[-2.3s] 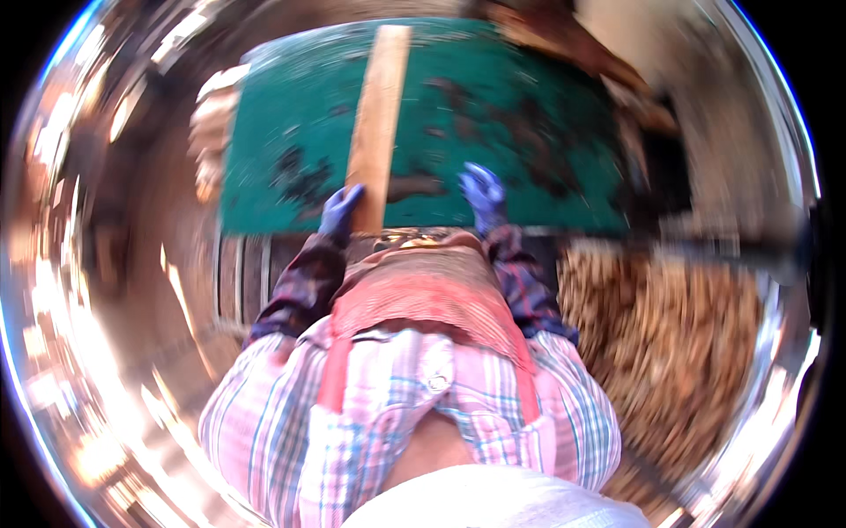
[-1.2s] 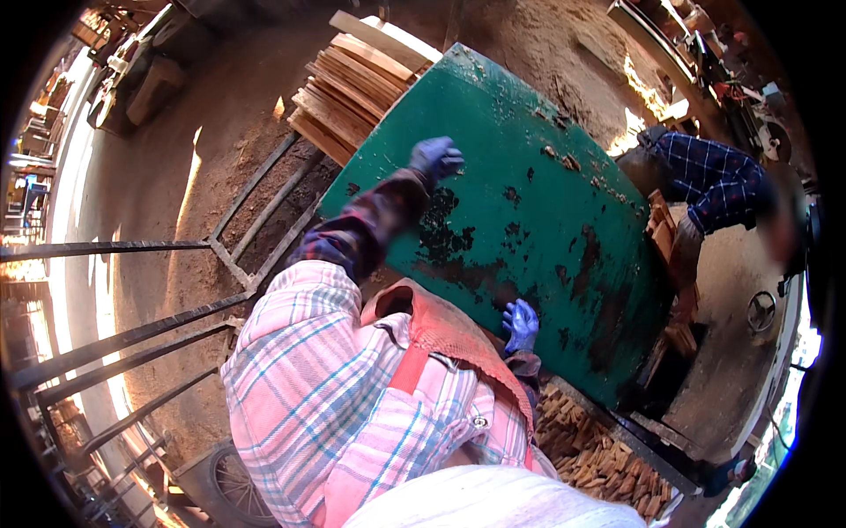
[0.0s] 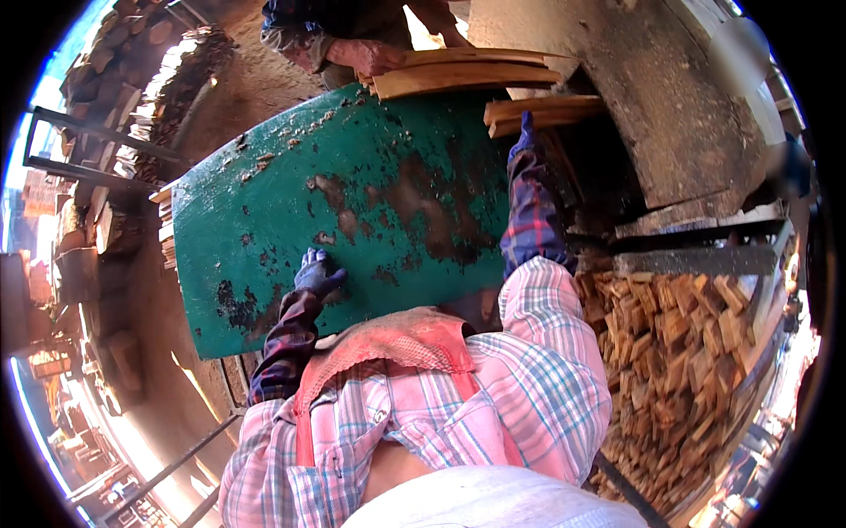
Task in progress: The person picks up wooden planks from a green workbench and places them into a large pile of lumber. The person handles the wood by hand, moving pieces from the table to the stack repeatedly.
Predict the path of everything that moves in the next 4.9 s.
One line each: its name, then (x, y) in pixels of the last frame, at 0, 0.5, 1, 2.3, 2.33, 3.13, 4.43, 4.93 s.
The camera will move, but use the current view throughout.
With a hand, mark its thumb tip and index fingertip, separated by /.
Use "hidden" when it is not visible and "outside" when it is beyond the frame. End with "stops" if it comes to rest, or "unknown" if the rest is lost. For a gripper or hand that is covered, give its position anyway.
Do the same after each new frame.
bunch of orange-brown planks: (545, 112) (532, 128) (444, 211) (553, 470) (561, 461) stops
left hand: (344, 275)/(324, 252) (346, 285)/(323, 259) (399, 277)/(413, 264) (371, 344)/(380, 341) (370, 341)/(378, 338) (345, 292)/(346, 270) (467, 205)/(467, 210) (487, 138)/(493, 139)
right hand: (525, 115)/(522, 125) (502, 121)/(504, 133) (429, 247)/(428, 246) (541, 486)/(545, 475) (540, 467)/(543, 456) (389, 313)/(413, 286) (497, 249)/(494, 251) (498, 250)/(491, 255)

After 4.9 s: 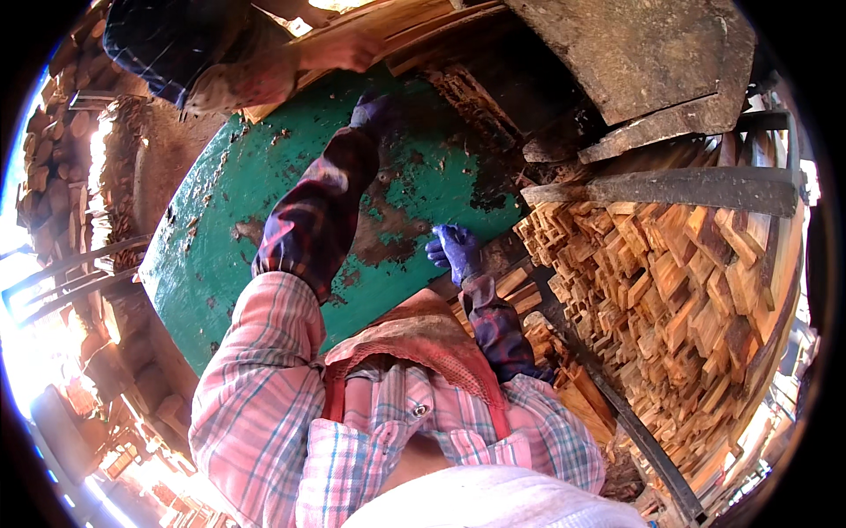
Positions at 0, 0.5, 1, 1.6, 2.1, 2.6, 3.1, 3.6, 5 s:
long dark-edged plank: (443, 38) (438, 38) (352, 122) (432, 399) (568, 484) (549, 461) stops
left hand: (388, 105)/(396, 102) (401, 77)/(393, 67) (327, 190)/(324, 185) (346, 358)/(357, 347) (344, 361)/(352, 351) (291, 310)/(288, 291) (312, 318)/(296, 299) (318, 314)/(298, 289) (300, 327)/(291, 319)
right hand: (439, 227)/(435, 234) (440, 228)/(437, 232) (426, 234)/(426, 227) (443, 355)/(450, 343) (592, 438)/(588, 428) (317, 272)/(320, 257) (337, 282)/(342, 255) (367, 208)/(372, 213) (345, 253)/(351, 241)

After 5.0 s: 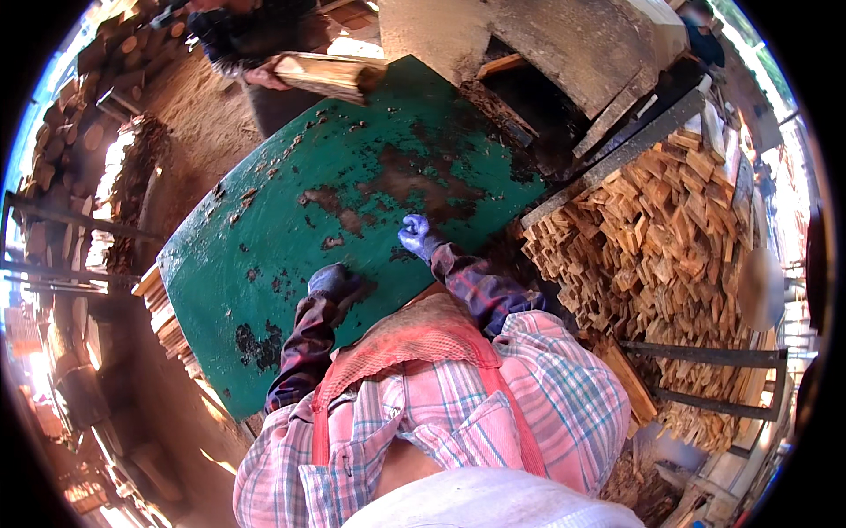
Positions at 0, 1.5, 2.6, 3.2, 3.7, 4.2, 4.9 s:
light orange wooden plank: (500, 65) (485, 70) (654, 179) (740, 157) hidden hidden hidden
left hand: (363, 284)/(349, 283) (454, 98)/(442, 99) (490, 273)/(495, 270) (453, 240)/(452, 240) (470, 103)/(455, 86) (486, 93)/(470, 82) (475, 92)/(456, 97)
right hand: (400, 232)/(404, 223) (502, 213)/(497, 217) (627, 224)/(631, 222) (737, 164)/(731, 153) (712, 147)/(720, 139) (713, 153)/(720, 147) (691, 197)/(701, 184)

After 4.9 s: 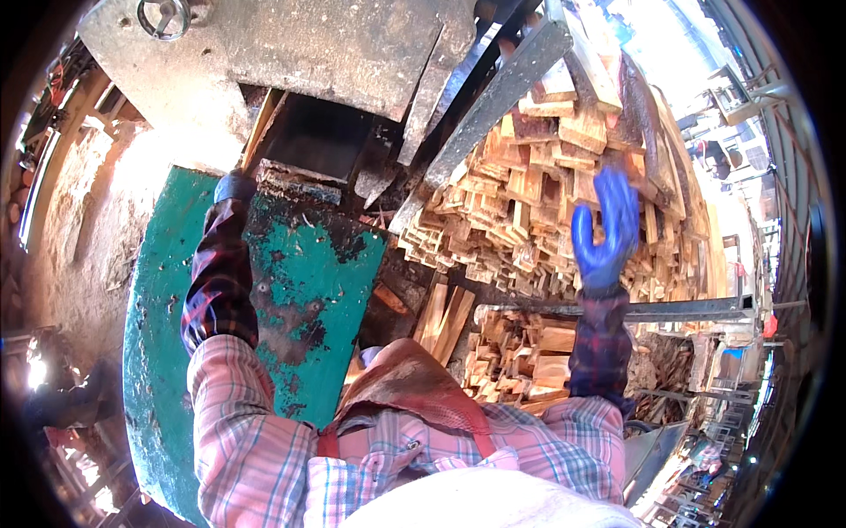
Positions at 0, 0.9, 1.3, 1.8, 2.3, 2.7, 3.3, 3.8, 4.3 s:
jagged plank with bark: (262, 128) (173, 387) (170, 417) stops
rough brown wooden plank: hidden (247, 135) (247, 135) (247, 135) (262, 117) (256, 135) (308, 393) (449, 380) hidden
left hand: (260, 165)/(246, 179) (192, 461)/(168, 456) (263, 431)/(251, 419) (248, 230)/(236, 225) (255, 149)/(242, 155) (247, 175)/(239, 180) (323, 454)/(327, 450) (320, 463)/(314, 449) (311, 471)/(303, 459)
right hand: (590, 204)/(603, 180) (365, 328)/(362, 310) (313, 409)/(305, 386) (420, 337)/(423, 323) (438, 330)/(440, 321) (439, 321)/(439, 312) (333, 325)/(326, 330) (479, 355)/(477, 353) (332, 360)/(332, 358)

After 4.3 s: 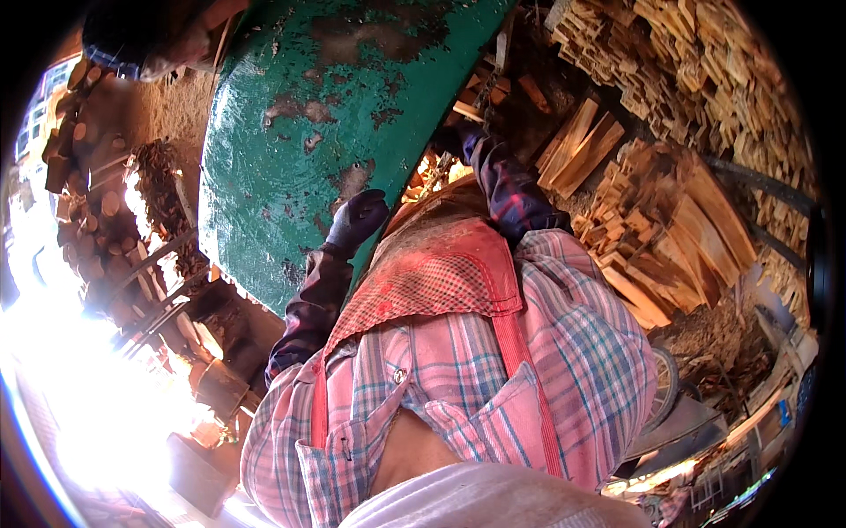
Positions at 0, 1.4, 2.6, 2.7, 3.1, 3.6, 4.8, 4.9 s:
flat orange-grained plank: hidden hidden hidden hidden hidden outside (428, 60) (459, 69)
left hand: (383, 210)/(380, 196) (376, 161)/(347, 157) (375, 172)/(343, 165) (373, 172)/(345, 167) (351, 5)/(361, 11) outside (457, 145)/(473, 148) (466, 165)/(481, 163)
right hand: (452, 105)/(454, 108) (547, 131)/(543, 120) (534, 134)/(529, 141) (536, 140)/(531, 147) (575, 174)/(572, 178) (597, 169)/(590, 174) (454, 90)/(462, 90) (487, 106)/(494, 107)

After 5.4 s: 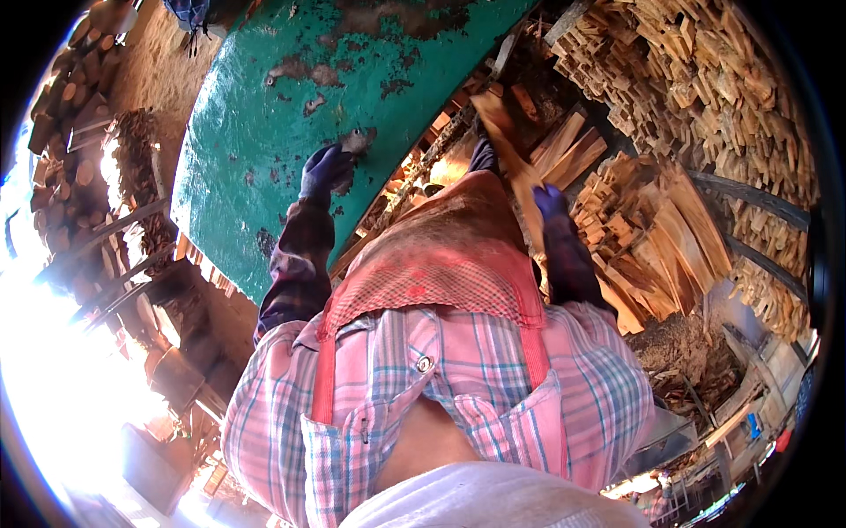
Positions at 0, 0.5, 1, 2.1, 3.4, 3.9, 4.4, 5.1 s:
narrow bark-edged plank: hidden hidden hidden hidden outside outside outside (489, 10)
left hand: (336, 147)/(343, 143) (334, 145)/(327, 136) (383, 131)/(361, 117) (379, 134)/(361, 121) outside outside outside (492, 125)/(499, 134)
right hand: (536, 184)/(538, 181) (518, 155)/(518, 160) (541, 143)/(540, 148) (534, 141)/(530, 148) (571, 147)/(568, 153) (578, 151)/(572, 156) (586, 148)/(581, 151) (499, 71)/(499, 75)

